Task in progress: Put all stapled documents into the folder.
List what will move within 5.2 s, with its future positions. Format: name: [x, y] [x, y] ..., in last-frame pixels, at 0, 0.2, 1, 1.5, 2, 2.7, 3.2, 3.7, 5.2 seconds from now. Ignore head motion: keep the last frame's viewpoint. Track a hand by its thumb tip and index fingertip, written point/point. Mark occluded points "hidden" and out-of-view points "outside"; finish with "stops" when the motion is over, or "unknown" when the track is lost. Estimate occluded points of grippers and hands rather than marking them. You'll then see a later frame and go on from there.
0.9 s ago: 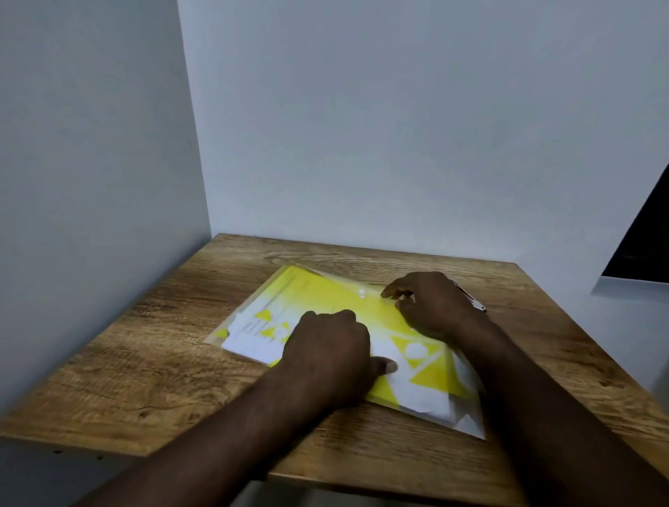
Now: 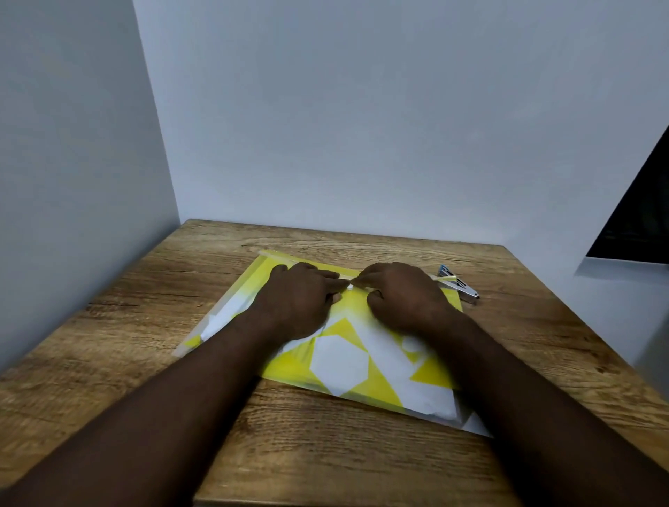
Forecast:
yellow and white plastic folder: [334, 329] [335, 330] [338, 332] [315, 327] [283, 320] [178, 307] [166, 306] [161, 302] [161, 302]
silver and blue stapler: [456, 283] [456, 283] [456, 283] [456, 283] [456, 283] [456, 283] [456, 283] [430, 288] [202, 283]
left hand: [338, 292]/[352, 277] [337, 293]/[351, 279] [329, 293]/[340, 263] [327, 296]/[329, 277] [314, 293]/[288, 304] [202, 316]/[202, 299] [189, 311]/[187, 305] [328, 310]/[313, 294] [180, 288]/[174, 267]
right hand: [375, 294]/[348, 280] [376, 293]/[351, 281] [379, 291]/[371, 267] [368, 324]/[374, 286] [321, 336]/[348, 308] [236, 360]/[241, 322] [236, 342]/[248, 299] [412, 292]/[414, 274] [190, 291]/[217, 263]

